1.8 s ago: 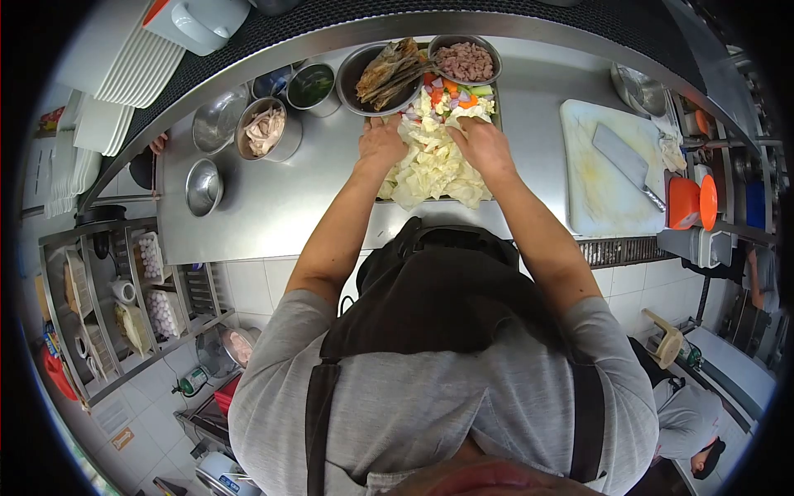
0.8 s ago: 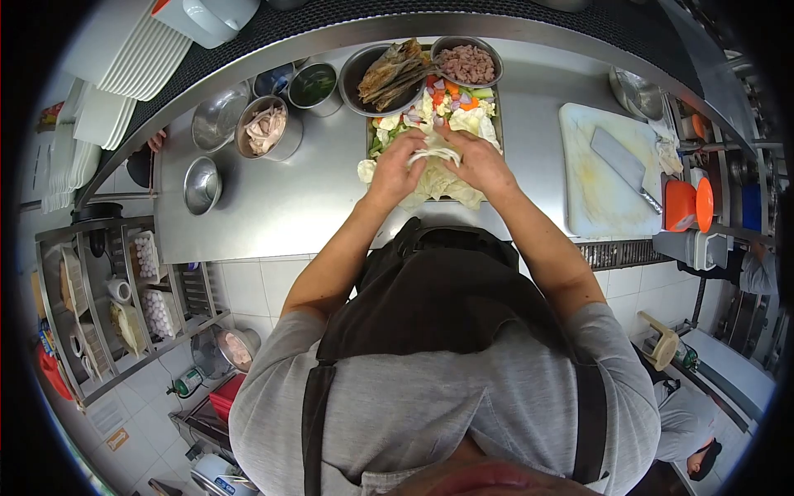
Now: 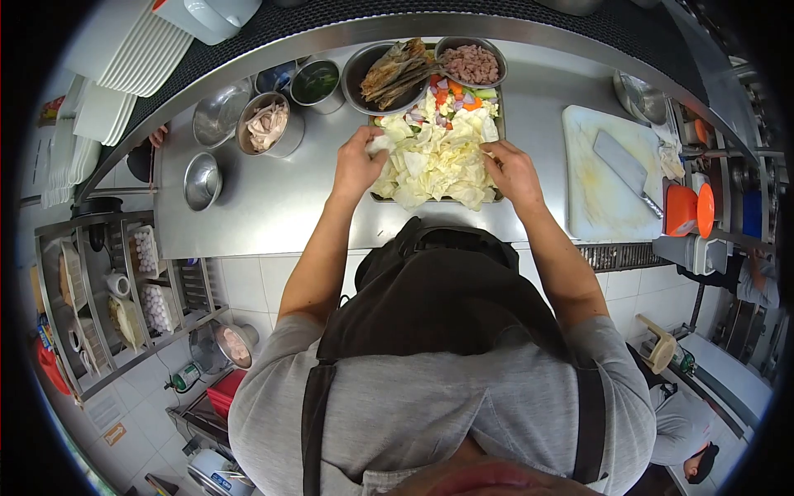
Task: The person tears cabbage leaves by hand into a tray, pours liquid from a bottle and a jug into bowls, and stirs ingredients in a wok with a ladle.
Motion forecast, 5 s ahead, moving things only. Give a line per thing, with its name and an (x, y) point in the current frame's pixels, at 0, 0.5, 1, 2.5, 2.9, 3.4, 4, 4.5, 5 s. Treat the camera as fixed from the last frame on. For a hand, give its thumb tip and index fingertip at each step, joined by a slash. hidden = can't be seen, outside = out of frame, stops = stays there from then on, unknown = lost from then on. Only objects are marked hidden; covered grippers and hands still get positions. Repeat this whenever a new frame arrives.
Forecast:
pile of torn cabbage leaves: (437, 164) (440, 164) (453, 167) (433, 160) (446, 165) (448, 157) (454, 153) (454, 156) (454, 162)
left hand: (385, 151)/(379, 134) (397, 133)/(392, 124) (450, 138)/(449, 115) (363, 175)/(361, 169) (413, 146)/(414, 138) (435, 153)/(438, 142) (457, 151)/(451, 132) (453, 152)/(452, 144) (446, 133)/(447, 126)
right hand: (487, 159)/(484, 148) (483, 162)/(480, 153) (473, 148)/(470, 134) (495, 216)/(495, 201) (487, 200)/(490, 184) (459, 182)/(460, 161) (465, 168)/(466, 137) (462, 164)/(464, 147) (473, 143)/(475, 126)

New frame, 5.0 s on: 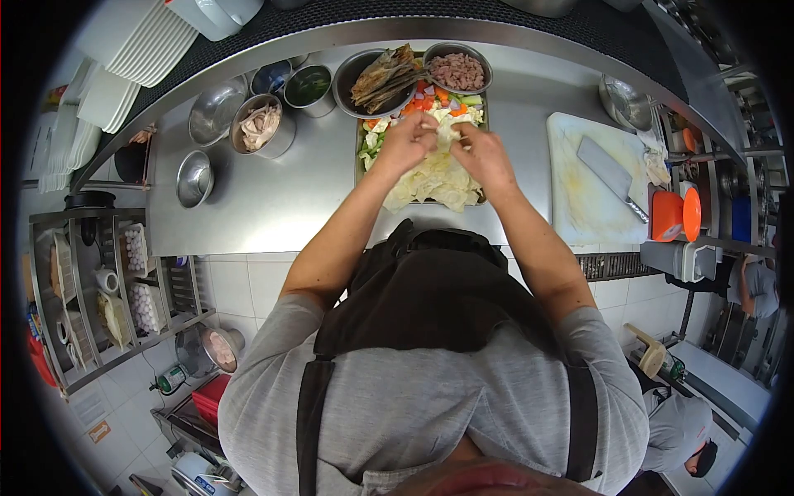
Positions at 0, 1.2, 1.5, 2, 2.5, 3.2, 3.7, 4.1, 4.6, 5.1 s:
left hand: (430, 135)/(432, 129) (409, 156)/(412, 127) (381, 179)/(381, 154) (404, 167)/(399, 154) (416, 172)/(416, 153) (372, 145)/(367, 140) (379, 145)/(378, 126) (359, 190)/(353, 176) (407, 185)/(408, 168) (557, 326)/(568, 310)
right hand: (455, 144)/(458, 129) (469, 162)/(469, 147) (460, 205)/(463, 198) (441, 192)/(432, 180) (455, 178)/(450, 172) (467, 202)/(469, 200) (470, 155)/(466, 144) (491, 208)/(492, 197) (493, 268)/(496, 273) (534, 340)/(530, 346)

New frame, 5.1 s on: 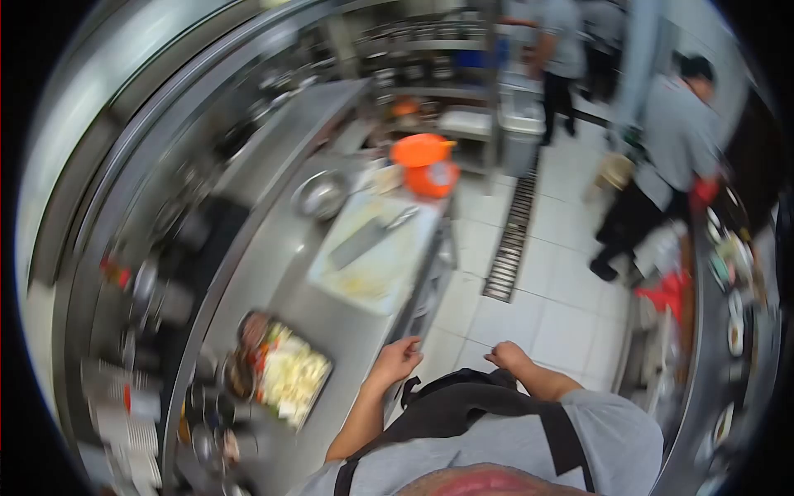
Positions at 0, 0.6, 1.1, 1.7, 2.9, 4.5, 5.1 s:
left hand: (421, 357)/(417, 340) (575, 294)/(578, 288) (581, 195)/(589, 195) (552, 133)/(552, 132) (398, 103)/(394, 106) (288, 217)/(291, 223) (277, 229)/(281, 232)
right hand: (485, 358)/(496, 361) (613, 360)/(613, 365) (581, 260)/(581, 268) (599, 223)/(602, 229) (449, 117)/(450, 118) (264, 163)/(267, 161) (232, 202)/(233, 203)

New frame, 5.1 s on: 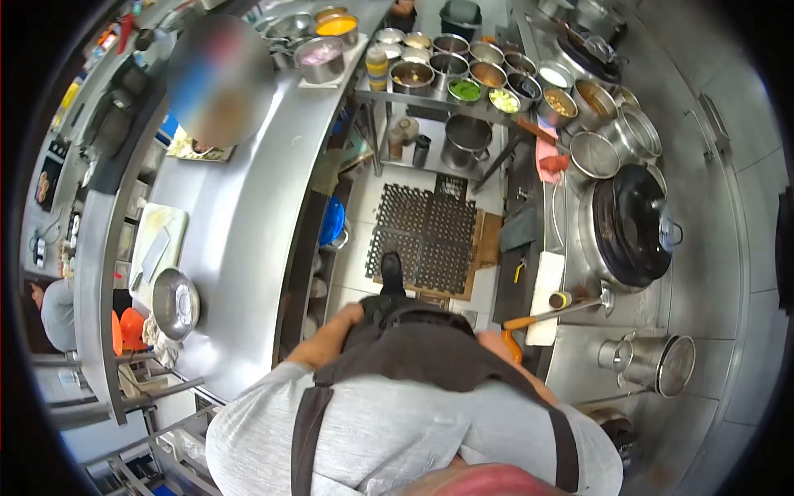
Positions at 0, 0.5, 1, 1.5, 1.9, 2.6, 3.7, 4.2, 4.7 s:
steel pot with blue lid: (334, 224) (334, 224) (334, 224) (334, 224) (334, 224) (334, 224) (334, 224) (342, 218) (340, 192)
left hand: (359, 316)/(358, 314) (347, 175)/(347, 173) (387, 71)/(366, 60) (385, 62)/(369, 54) (372, 82)/(363, 74) (299, 139)/(295, 137) (304, 177)/(294, 169) (344, 252)/(345, 255) (343, 252)/(337, 251)
right hand: (472, 343)/(474, 344) (471, 225)/(476, 227) (483, 195)/(487, 203) (476, 100)/(477, 102) (472, 105)/(476, 108) (450, 149)/(454, 153) (411, 236)/(412, 241) (421, 295)/(426, 296) (414, 296)/(419, 299)

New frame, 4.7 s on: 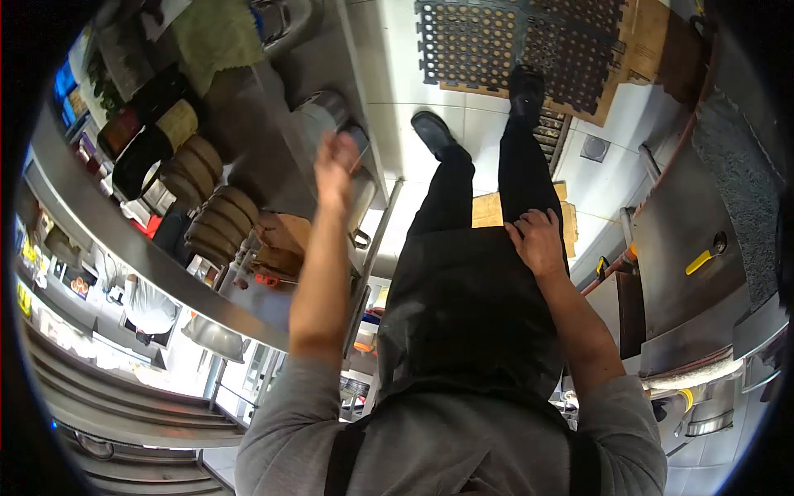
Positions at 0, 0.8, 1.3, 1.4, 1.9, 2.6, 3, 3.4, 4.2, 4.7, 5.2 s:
translucent plastic jug: (319, 120) (319, 120) (319, 120) (319, 120) (330, 100) (602, 279) outside hidden hidden hidden hidden
left hand: (348, 149)/(339, 139) (408, 260)/(389, 237) (404, 252)/(386, 230) (404, 251)/(384, 229) (395, 248)/(380, 227) (476, 372)/(481, 336) unknown
right hand: (510, 225)/(518, 222) (332, 158)/(331, 156) (329, 183)/(321, 171) (318, 176)/(309, 163) (304, 123)/(305, 117) (546, 304)/(567, 293) unknown

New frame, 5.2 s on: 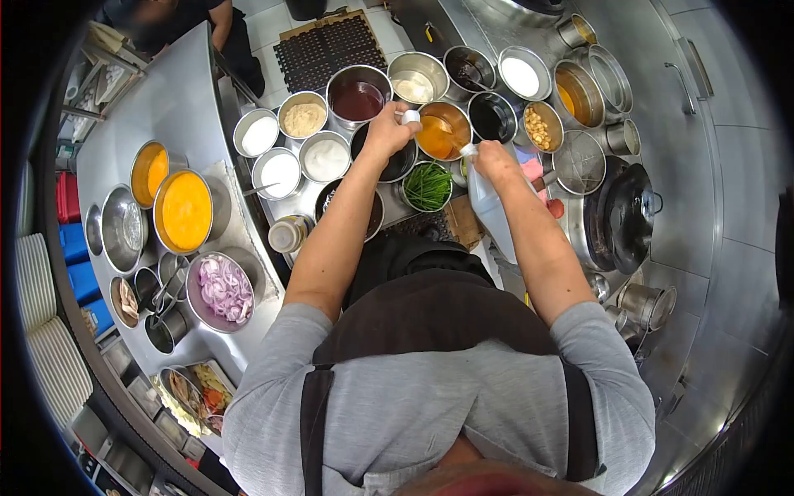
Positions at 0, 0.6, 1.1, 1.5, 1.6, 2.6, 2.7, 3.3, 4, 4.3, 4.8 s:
translucent plastic jug: (494, 208) (493, 208) (498, 209) (490, 238) (485, 244) (464, 385) (455, 392) (424, 459) (443, 439) (471, 383) (444, 321)
white jug cap: (411, 118) (407, 134) (428, 153) (465, 188) (461, 200) hidden hidden (409, 492) (432, 466) (460, 393) (437, 330)
left hand: (418, 127)/(406, 113) (414, 143)/(403, 128) (434, 159)/(423, 146) (476, 201)/(459, 186) (471, 215)/(453, 201) (460, 420)/(451, 416) (450, 425)/(437, 422) (416, 495)/(404, 488) (392, 491)/(388, 476) (377, 435)/(369, 427) (335, 398)/(318, 400)
right hand: (470, 157)/(478, 155) (473, 160)/(478, 157) (482, 155)/(489, 151) (475, 217)/(479, 194) (472, 229)/(475, 207) (463, 408)/(455, 401) (454, 419)/(445, 413) (419, 485)/(412, 482) (445, 466)/(435, 461) (467, 400)/(461, 389) (437, 338)/(435, 323)

